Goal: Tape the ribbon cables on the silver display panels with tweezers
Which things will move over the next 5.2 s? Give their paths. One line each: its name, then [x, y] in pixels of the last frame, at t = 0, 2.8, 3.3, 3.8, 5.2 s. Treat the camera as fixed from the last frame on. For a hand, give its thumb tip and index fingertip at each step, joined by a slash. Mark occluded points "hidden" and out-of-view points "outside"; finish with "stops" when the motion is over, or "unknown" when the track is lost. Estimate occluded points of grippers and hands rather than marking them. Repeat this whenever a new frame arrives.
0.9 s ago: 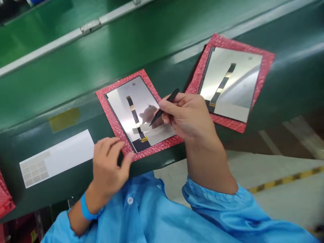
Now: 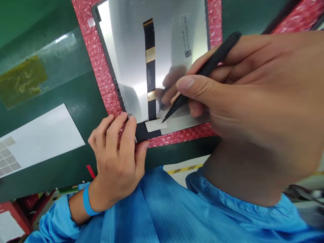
silver display panel on red bubble wrap: [154, 61] [159, 69] [156, 69] [157, 68] [109, 128]
small grey tape strip: [156, 125] [156, 125] [151, 125] [147, 124] [108, 177]
left hand: [144, 139]/[136, 119] [143, 143]/[148, 126] [147, 145]/[147, 126] [161, 161]/[146, 123] [102, 132]/[102, 136]

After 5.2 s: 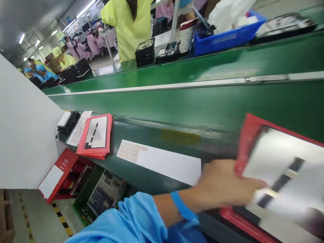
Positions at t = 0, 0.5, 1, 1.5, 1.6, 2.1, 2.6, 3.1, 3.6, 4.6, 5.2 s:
black tweezers: hidden hidden outside hidden hidden outside [293, 129] [238, 126] [236, 124] [323, 142] outside
silver display panel on red bubble wrap: [289, 186] [150, 145] [102, 131] stops
small grey tape strip: [257, 211] hidden hidden hidden hidden [102, 136] stops
small yellow tape strip: hidden hidden hidden hidden hidden hidden hidden [207, 136] [208, 136] [260, 158] outside

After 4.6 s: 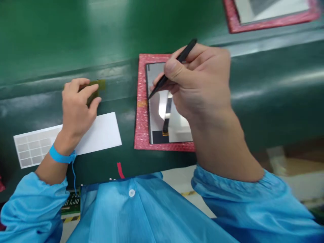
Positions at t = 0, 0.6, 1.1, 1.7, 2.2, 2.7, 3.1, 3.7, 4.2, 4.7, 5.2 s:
black tweezers: [173, 68] [213, 106] [213, 106] [210, 107] [211, 107] [210, 106] [216, 107] [201, 106] [96, 125] [71, 117] [70, 116]
silver display panel on red bubble wrap: [172, 103] [190, 97] [191, 99] [192, 100] [192, 99] [187, 98] [182, 101] [171, 100] [168, 117] stops
small yellow tape strip: [142, 104] [178, 130] [178, 130] [179, 129] [182, 128] [179, 129] [167, 133] [165, 138] [163, 143] stops
left hand: [100, 98]/[102, 90] [160, 137]/[165, 129] [159, 137]/[168, 129] [164, 138]/[174, 129] [167, 138]/[179, 131] [161, 138]/[173, 129] [175, 148]/[172, 132] [179, 150]/[174, 129] [62, 153]/[53, 138] [69, 152]/[58, 136] [70, 153]/[59, 136]
right hand: [162, 66]/[168, 70] [192, 101]/[202, 108] [191, 99]/[202, 108] [195, 101]/[206, 109] [196, 99]/[205, 109] [193, 101]/[205, 109] [199, 100]/[205, 107] [196, 97]/[201, 103] [87, 123]/[98, 121] [60, 117]/[70, 116] [58, 116]/[68, 116]

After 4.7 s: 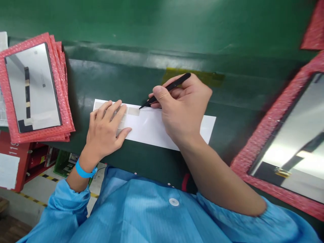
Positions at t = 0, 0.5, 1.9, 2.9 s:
black tweezers: [165, 91] [161, 90] outside outside
silver display panel on red bubble wrap: [301, 142] [301, 142] outside outside
small grey tape strip: [133, 111] [134, 111] [322, 169] [318, 168]
left hand: [128, 128]/[126, 107] [130, 129]/[127, 107] [278, 164]/[287, 152] [279, 165]/[292, 155]
right hand: [151, 87]/[163, 90] [145, 85]/[156, 88] outside outside

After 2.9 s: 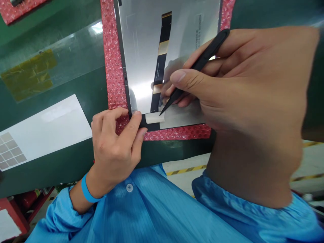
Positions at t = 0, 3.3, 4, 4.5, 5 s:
black tweezers: [195, 71] hidden hidden [215, 65] hidden
silver display panel on red bubble wrap: [166, 57] hidden [167, 58] [188, 56] hidden
silver display panel on red bubble wrap: [20, 7] hidden hidden [278, 52] [278, 52]
small grey tape strip: [155, 117] hidden [137, 110] [153, 112] [100, 179]

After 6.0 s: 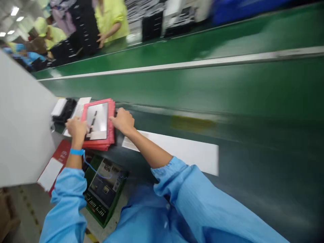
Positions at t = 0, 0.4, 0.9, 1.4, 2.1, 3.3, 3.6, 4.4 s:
black tweezers: hidden hidden hidden outside [263, 117] [238, 109] [238, 110] [269, 108]
small grey tape strip: [89, 135] hidden hidden hidden [113, 120] hidden hidden hidden
small yellow tape strip: hidden hidden hidden hidden hidden [207, 128] [207, 128] [228, 126]
left hand: [88, 121]/[84, 119] [288, 163]/[273, 162] outside [298, 188]/[292, 168] [232, 136]/[228, 138] [193, 126]/[203, 123] [194, 126]/[204, 124] [193, 124]/[203, 120]
right hand: [111, 120]/[116, 117] outside outside outside [246, 113]/[247, 120] [216, 109]/[231, 110] [217, 110]/[230, 111] [242, 106]/[257, 110]

